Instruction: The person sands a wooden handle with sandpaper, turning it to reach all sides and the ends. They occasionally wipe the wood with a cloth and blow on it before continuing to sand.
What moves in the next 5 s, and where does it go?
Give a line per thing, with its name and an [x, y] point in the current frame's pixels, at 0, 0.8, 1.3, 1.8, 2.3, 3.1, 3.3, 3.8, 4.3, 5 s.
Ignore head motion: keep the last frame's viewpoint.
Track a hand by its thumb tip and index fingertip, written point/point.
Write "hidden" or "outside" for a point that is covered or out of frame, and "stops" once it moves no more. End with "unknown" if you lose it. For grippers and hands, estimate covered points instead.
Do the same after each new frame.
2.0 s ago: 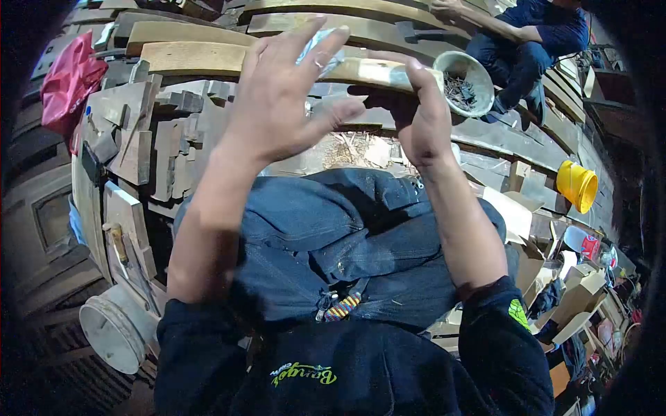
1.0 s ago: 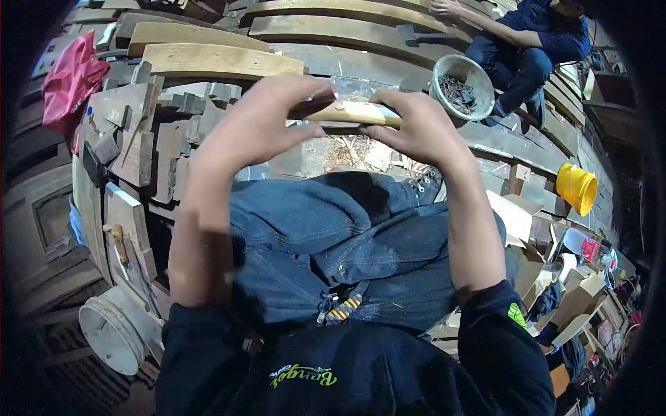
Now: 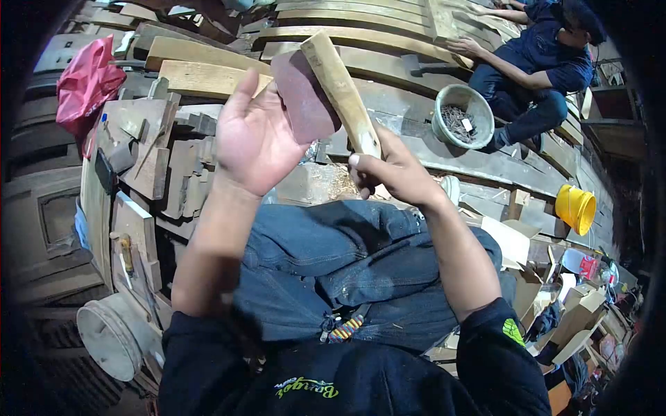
wooden handle: [343, 96] [337, 103] [334, 98] [338, 102] [326, 110] [320, 160] [327, 176] [320, 165] [329, 180] [318, 162]
sandpaper sheet: [302, 97] [308, 106] [306, 106] [285, 100] [298, 111] [279, 109] [285, 110] [276, 109] [277, 122] [269, 115]
left hand: [259, 65]/[316, 54] [290, 87]/[308, 73] [288, 74]/[314, 65] [243, 80]/[286, 65] [236, 93]/[328, 57] [284, 122]/[313, 112] [305, 129]/[310, 132] [320, 98]/[304, 127] [317, 132]/[300, 146] [313, 99]/[298, 126]
right hand: [351, 157]/[348, 143] [342, 172]/[345, 167] [348, 158]/[351, 140] [342, 168]/[343, 163] [338, 175]/[339, 162] [342, 215]/[341, 213] [339, 224]/[340, 228] [321, 205]/[326, 205] [332, 224]/[341, 224] [325, 209]/[333, 208]

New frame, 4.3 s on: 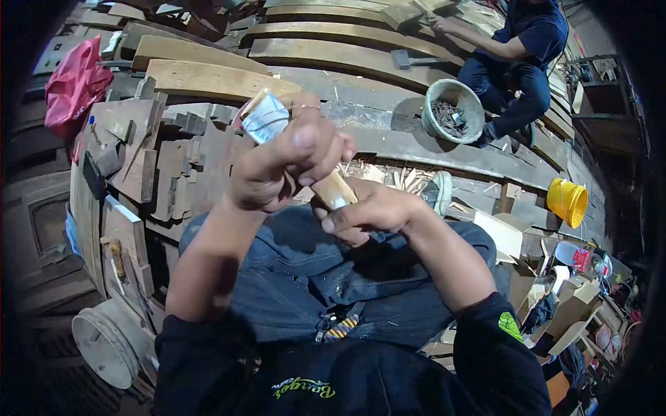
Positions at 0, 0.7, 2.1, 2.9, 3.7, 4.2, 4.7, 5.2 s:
wooden handle: [321, 179] [308, 161] [319, 181] [300, 144] [303, 157] [294, 148] [288, 139] [289, 139]
sandpaper sheet: [266, 120] [258, 113] [247, 120] [236, 101] [230, 100] [233, 97] [227, 93] [226, 94]
left hand: [310, 130]/[291, 145] [304, 95]/[288, 123] [288, 106]/[270, 149] [279, 76]/[266, 114] [274, 85]/[259, 123] [267, 70]/[262, 103] [261, 69]/[255, 95] [258, 69]/[254, 96]
right hand: [325, 224]/[334, 224] [317, 209]/[325, 208] [337, 233]/[349, 230] [319, 189]/[323, 180] [340, 220]/[347, 218] [320, 202]/[331, 201] [319, 193]/[329, 186] [319, 184]/[327, 178]

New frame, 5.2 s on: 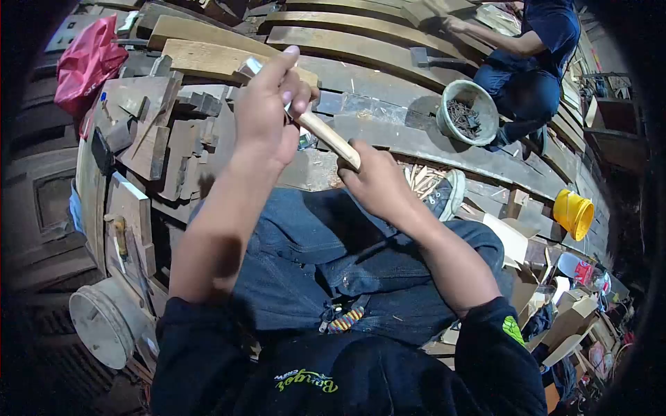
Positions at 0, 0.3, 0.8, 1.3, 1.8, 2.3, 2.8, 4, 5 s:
wooden handle: [310, 123] [324, 147] [334, 159] [338, 161] [337, 157] [335, 148] [315, 106] [390, 70] [350, 99]
sandpaper sheet: [253, 71] [263, 69] [276, 80] [273, 84] [272, 81] [269, 91] [266, 80] [291, 102] [305, 102]
left hand: [288, 49]/[282, 75] [303, 52]/[281, 96] [323, 73]/[302, 113] [322, 76]/[299, 119] [321, 87]/[307, 116] [301, 87]/[284, 120] [278, 38]/[270, 72] [324, 80]/[313, 78] [225, 92]/[306, 51]
right hand: [337, 171]/[346, 165] [349, 211]/[356, 213] [358, 219]/[361, 218] [360, 221]/[369, 219] [359, 216]/[363, 217] [359, 211]/[365, 208] [354, 155]/[353, 147] [400, 101]/[390, 98] [386, 113]/[357, 151]

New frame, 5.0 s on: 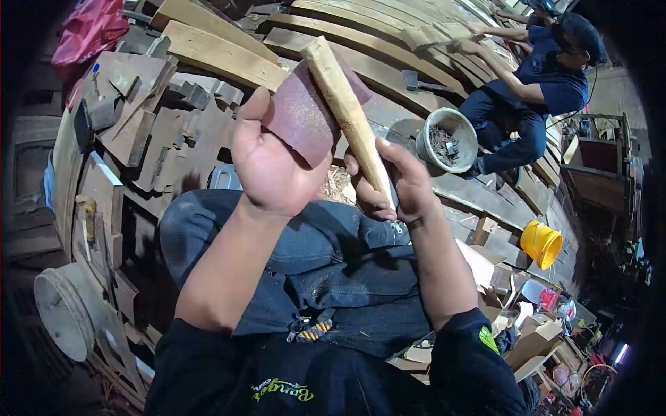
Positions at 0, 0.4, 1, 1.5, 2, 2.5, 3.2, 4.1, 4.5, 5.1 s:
wooden handle: [350, 116] [368, 105] [324, 151] [322, 168] [320, 157] [323, 172] [317, 165] [328, 184] [334, 185] [310, 182]
sandpaper sheet: [307, 112] [321, 100] [302, 130] [316, 161] [308, 137] [300, 124] [278, 112] [296, 137] [298, 140] [261, 135]
left hand: [230, 87]/[317, 61] [272, 93]/[325, 71] [318, 95]/[309, 101] [364, 189]/[334, 181] [351, 139]/[324, 159] [332, 128]/[305, 150] [313, 98]/[286, 128] [319, 153]/[317, 147] [325, 150]/[314, 144] [280, 127]/[268, 146]
right hand: [383, 136]/[349, 169] [395, 129]/[369, 161] [338, 164]/[335, 179] [341, 232]/[335, 221] [334, 217]/[336, 207] [329, 219]/[336, 216] [331, 219]/[333, 212] [342, 235]/[343, 229] [341, 231]/[345, 222] [337, 237]/[341, 231]

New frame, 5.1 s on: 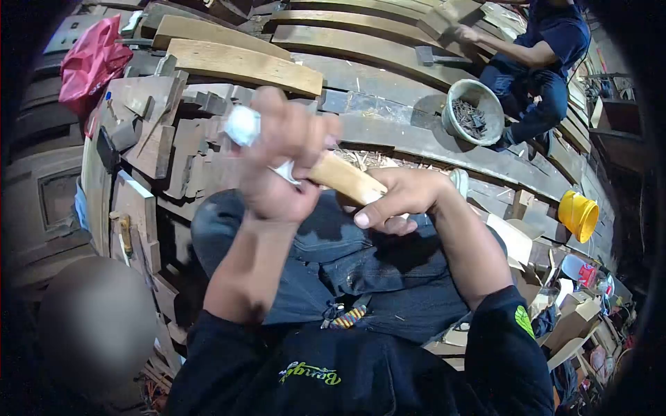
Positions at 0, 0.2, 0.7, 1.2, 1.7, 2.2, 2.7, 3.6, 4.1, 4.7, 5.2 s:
wooden handle: [323, 168] [303, 137] [325, 163] [328, 162] [297, 161] [315, 166] [303, 160] [305, 171] [320, 170] [318, 161] [302, 167]
sandpaper sheet: [250, 132] [231, 127] [250, 133] [269, 135] [304, 158] [234, 140] [297, 152] [235, 147] [252, 136] [259, 134] [232, 140]
left hand: [262, 121]/[262, 141] [241, 89]/[242, 116] [287, 131]/[271, 127] [298, 137]/[285, 124] [336, 164]/[321, 143] [279, 140]/[273, 128] [325, 164]/[313, 148] [260, 150]/[254, 132] [295, 150]/[284, 131] [292, 144]/[276, 122] [264, 146]/[254, 124]
right hand: [354, 221]/[361, 214] [350, 181]/[347, 161] [359, 208]/[353, 196] [365, 211]/[353, 200] [365, 220]/[354, 212] [366, 214]/[362, 213] [367, 218]/[363, 219] [355, 221]/[371, 218] [361, 224]/[365, 219] [361, 217]/[366, 211] [363, 220]/[370, 217]

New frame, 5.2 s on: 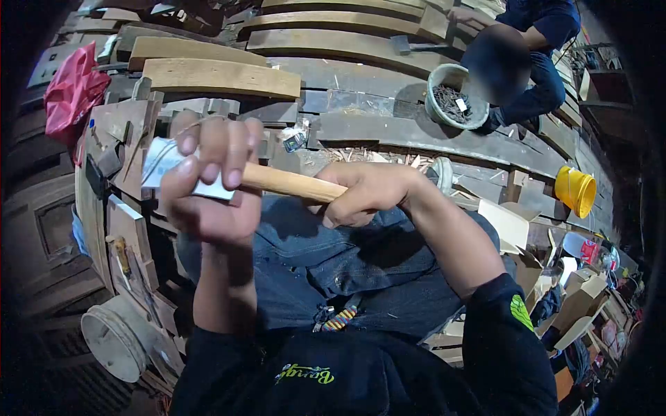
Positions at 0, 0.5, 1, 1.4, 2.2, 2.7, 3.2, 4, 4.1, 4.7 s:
wooden handle: [265, 178] [262, 177] [276, 194] [282, 198] [275, 152] [269, 152] [270, 151] [276, 165] [271, 173] [278, 179]
sandpaper sheet: [179, 168] [251, 178] [182, 191] [206, 183] [222, 141] [211, 145] [213, 145] [217, 155] [195, 161] [204, 172]
left hand: [207, 170]/[199, 149] [283, 186]/[260, 158] [223, 197]/[211, 165] [246, 199]/[238, 167] [221, 120]/[222, 120] [207, 121]/[210, 127] [207, 125]/[206, 126] [230, 151]/[220, 135] [217, 157]/[210, 140] [224, 178]/[213, 150]
right hand: [331, 224]/[340, 220] [346, 221]/[335, 216] [344, 239]/[333, 231] [346, 245]/[347, 234] [308, 181]/[301, 160] [310, 184]/[312, 157] [315, 180]/[316, 153] [320, 207]/[319, 193] [322, 214]/[320, 202] [328, 227]/[342, 218]

